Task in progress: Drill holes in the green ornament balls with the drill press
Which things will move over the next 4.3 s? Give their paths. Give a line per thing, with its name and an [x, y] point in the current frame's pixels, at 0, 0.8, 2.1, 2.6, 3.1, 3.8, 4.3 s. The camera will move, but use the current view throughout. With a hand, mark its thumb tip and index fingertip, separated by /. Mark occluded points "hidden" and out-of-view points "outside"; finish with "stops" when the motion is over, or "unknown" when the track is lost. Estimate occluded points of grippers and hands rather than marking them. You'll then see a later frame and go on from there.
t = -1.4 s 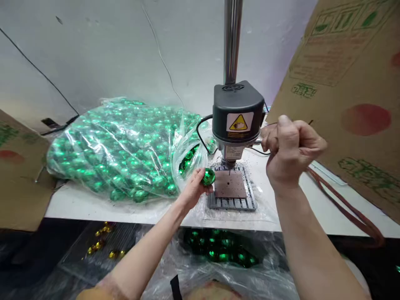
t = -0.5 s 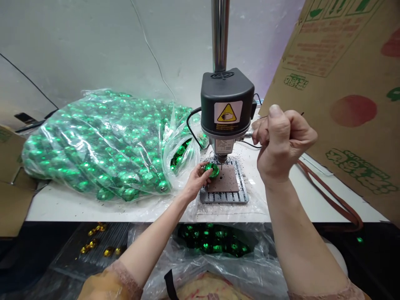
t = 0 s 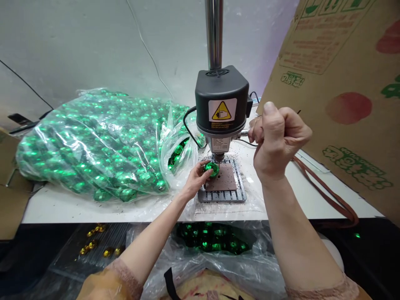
shiny green ornament ball: [212, 169] [217, 173] [219, 173] [219, 173] [220, 174] [220, 174] [214, 176]
metal drill press feed lever: [251, 133] [252, 133] [249, 132] [248, 135] [247, 136] [248, 142] [247, 127]
left hand: [214, 168]/[210, 161] [223, 175]/[216, 165] [225, 177]/[220, 165] [225, 178]/[220, 166] [225, 178]/[220, 166] [225, 178]/[219, 167] [220, 180]/[213, 170]
right hand: [269, 104]/[269, 139] [267, 105]/[268, 138] [268, 106]/[266, 138] [265, 119]/[271, 149] [264, 132]/[270, 159] [255, 152]/[267, 172] [261, 93]/[271, 125]

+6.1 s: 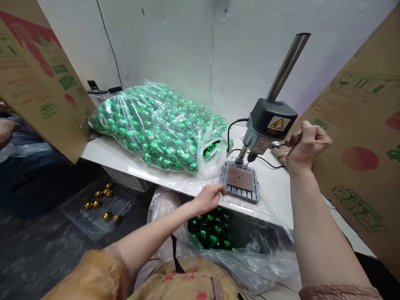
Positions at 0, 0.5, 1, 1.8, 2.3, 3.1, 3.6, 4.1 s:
shiny green ornament ball: hidden hidden [216, 149] [233, 167] [239, 169] [242, 172] stops
metal drill press feed lever: [285, 144] [283, 141] [284, 138] [288, 135] [288, 136] [288, 135] [284, 142] [281, 144]
left hand: [215, 195]/[225, 196] [213, 162]/[213, 158] [222, 150]/[222, 146] [237, 170]/[233, 162] [242, 174]/[240, 164] [245, 178]/[244, 167] stops

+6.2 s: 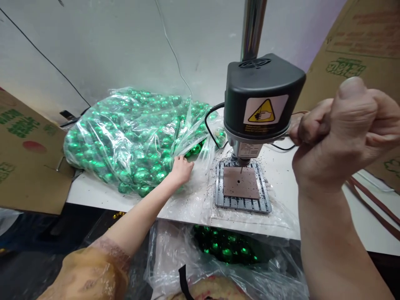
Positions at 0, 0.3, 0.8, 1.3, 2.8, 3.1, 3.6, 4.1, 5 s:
shiny green ornament ball: hidden [201, 158] [229, 171] [237, 174] [240, 177] [241, 177] [237, 177] hidden hidden
metal drill press feed lever: [293, 132] [293, 133] [295, 133] [295, 134] [288, 143] [288, 145] [294, 133] stops
left hand: [194, 166]/[193, 166] [204, 160]/[200, 150] [232, 173]/[228, 163] [242, 181]/[237, 167] [246, 184]/[241, 171] [245, 184]/[240, 170] [244, 183]/[236, 169] [219, 212]/[224, 203] [227, 170]/[225, 165]
right hand: [346, 84]/[326, 138] [344, 89]/[320, 140] [348, 84]/[325, 137] [347, 89]/[325, 137] [314, 150]/[322, 178] [303, 158]/[318, 182] [332, 95]/[325, 142] [337, 86]/[332, 134] [344, 85]/[321, 135]

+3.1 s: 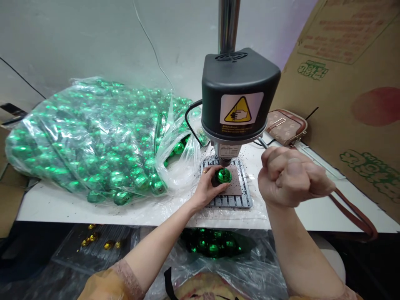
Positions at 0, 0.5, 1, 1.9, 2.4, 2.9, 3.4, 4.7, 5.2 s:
shiny green ornament ball: hidden hidden hidden [209, 172] [217, 171] [223, 174] [224, 175] [224, 176] [218, 246]
metal drill press feed lever: [265, 146] [270, 134] [269, 131] [269, 132] [271, 132] [270, 133] [269, 140] [266, 144] [270, 131]
left hand: [228, 183]/[223, 169] [227, 181]/[219, 167] [203, 213]/[208, 203] [210, 170]/[208, 164] [221, 175]/[213, 165] [228, 183]/[222, 168] [228, 185]/[222, 169] [229, 185]/[221, 168] [227, 268]/[228, 240]
right hand: [278, 158]/[292, 181] [304, 96]/[298, 143] [309, 86]/[304, 136] [316, 85]/[294, 136] [315, 87]/[299, 134] [314, 90]/[300, 138] [304, 122]/[298, 164] [288, 149]/[292, 177] [309, 82]/[297, 131]

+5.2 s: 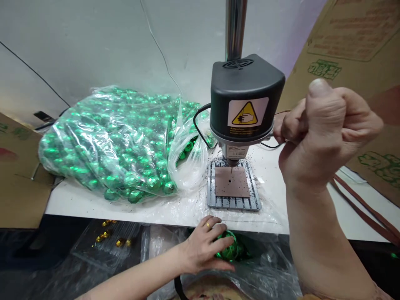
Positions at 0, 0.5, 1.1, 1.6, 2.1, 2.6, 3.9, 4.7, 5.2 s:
shiny green ornament ball: hidden hidden [218, 169] [227, 173] [231, 177] [231, 176] [230, 176] hidden hidden
metal drill press feed lever: [277, 132] [275, 131] [277, 133] [278, 135] [279, 135] [276, 141] [273, 147] [277, 136] [276, 136]
left hand: [235, 269]/[236, 241] [188, 149]/[195, 146] [220, 173]/[217, 160] [231, 181]/[226, 164] [236, 182]/[229, 169] [237, 184]/[228, 170] [236, 184]/[228, 170] [226, 254]/[229, 236] [186, 154]/[190, 151]
right hand: [314, 86]/[304, 132] [317, 85]/[296, 133] [319, 88]/[307, 133] [318, 89]/[305, 134] [322, 89]/[307, 136] [311, 130]/[304, 167] [282, 164]/[295, 187] [315, 100]/[298, 145] [318, 103]/[298, 148]

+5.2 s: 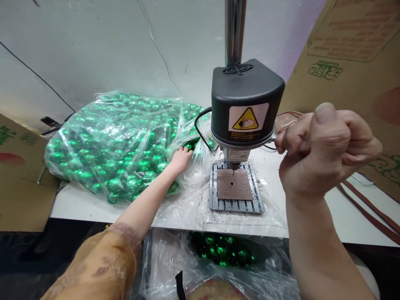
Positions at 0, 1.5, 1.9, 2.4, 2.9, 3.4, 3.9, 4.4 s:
shiny green ornament ball: hidden [226, 178] [232, 179] [232, 179] [233, 179] [232, 180] [229, 215] hidden
metal drill press feed lever: [277, 140] [286, 141] [287, 141] [279, 144] [276, 148] [275, 150] [279, 138] [276, 138]
left hand: [188, 157]/[192, 154] [232, 185]/[230, 171] [238, 187]/[231, 173] [239, 187]/[231, 172] [239, 188]/[231, 173] [239, 187]/[231, 173] [236, 227]/[233, 207] [191, 160]/[199, 155]
right hand: [318, 108]/[300, 152] [322, 114]/[311, 151] [324, 112]/[313, 152] [313, 139]/[310, 172] [295, 158]/[304, 183] [290, 166]/[301, 189] [309, 96]/[309, 141] [315, 103]/[301, 148]

